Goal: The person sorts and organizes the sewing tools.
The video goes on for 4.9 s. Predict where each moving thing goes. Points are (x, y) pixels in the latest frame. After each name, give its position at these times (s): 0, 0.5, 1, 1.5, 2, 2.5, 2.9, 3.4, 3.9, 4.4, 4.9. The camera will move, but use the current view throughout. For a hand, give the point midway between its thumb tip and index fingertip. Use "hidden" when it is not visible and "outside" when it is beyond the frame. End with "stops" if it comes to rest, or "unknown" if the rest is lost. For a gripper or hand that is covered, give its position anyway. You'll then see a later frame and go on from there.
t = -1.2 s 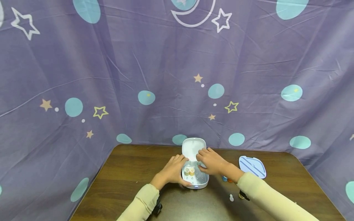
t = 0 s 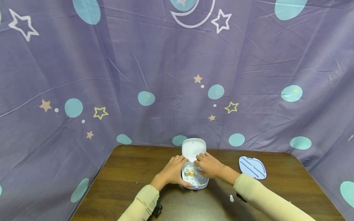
right hand: (194, 170) (194, 171) (193, 170) (194, 170) (194, 170) (194, 171) (193, 171) (192, 171) (192, 168) (200, 161) (212, 162)

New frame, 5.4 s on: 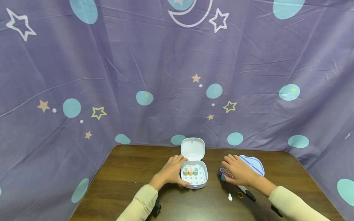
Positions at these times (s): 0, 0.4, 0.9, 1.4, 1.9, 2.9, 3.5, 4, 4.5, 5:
blue thread spool: (223, 178) (223, 178) (223, 178) (222, 179) (221, 179) (216, 169) (208, 165) (204, 166) (202, 168) (202, 169)
right hand: (220, 172) (222, 176) (221, 177) (220, 178) (220, 178) (214, 168) (205, 164) (201, 165) (200, 168) (200, 168)

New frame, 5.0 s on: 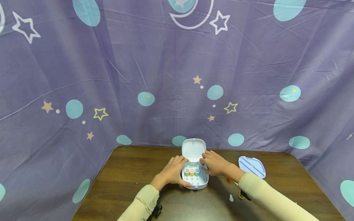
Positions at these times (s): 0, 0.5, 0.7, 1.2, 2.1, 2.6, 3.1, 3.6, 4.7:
right hand: (201, 169) (200, 170) (199, 170) (199, 171) (198, 171) (201, 163) (211, 162) (222, 171) (227, 178)

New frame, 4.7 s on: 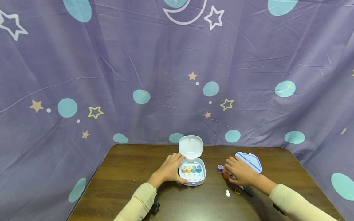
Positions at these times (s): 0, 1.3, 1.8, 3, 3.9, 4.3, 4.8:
orange-red thread spool: (226, 174) (223, 176) (222, 177) (211, 164) (190, 168) (187, 169) (186, 171)
right hand: (224, 174) (220, 175) (219, 175) (209, 163) (188, 166) (184, 168) (182, 170)

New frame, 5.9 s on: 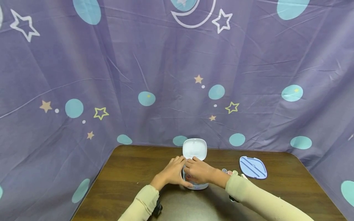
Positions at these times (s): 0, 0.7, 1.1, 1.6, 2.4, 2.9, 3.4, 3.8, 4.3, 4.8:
right hand: (184, 177) (184, 176) (184, 176) (184, 176) (201, 159) (217, 161) (222, 169) stops

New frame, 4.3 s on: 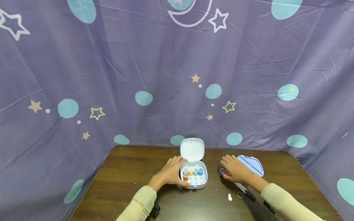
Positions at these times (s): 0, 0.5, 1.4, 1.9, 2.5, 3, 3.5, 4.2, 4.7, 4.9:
purple thread spool: (221, 172) (221, 172) (220, 172) (220, 172) (218, 168) (209, 167) (201, 170) (196, 173) (193, 175) (192, 176)
right hand: (219, 170) (219, 171) (218, 172) (218, 172) (215, 166) (205, 165) (197, 168) (192, 172) (189, 173) (188, 174)

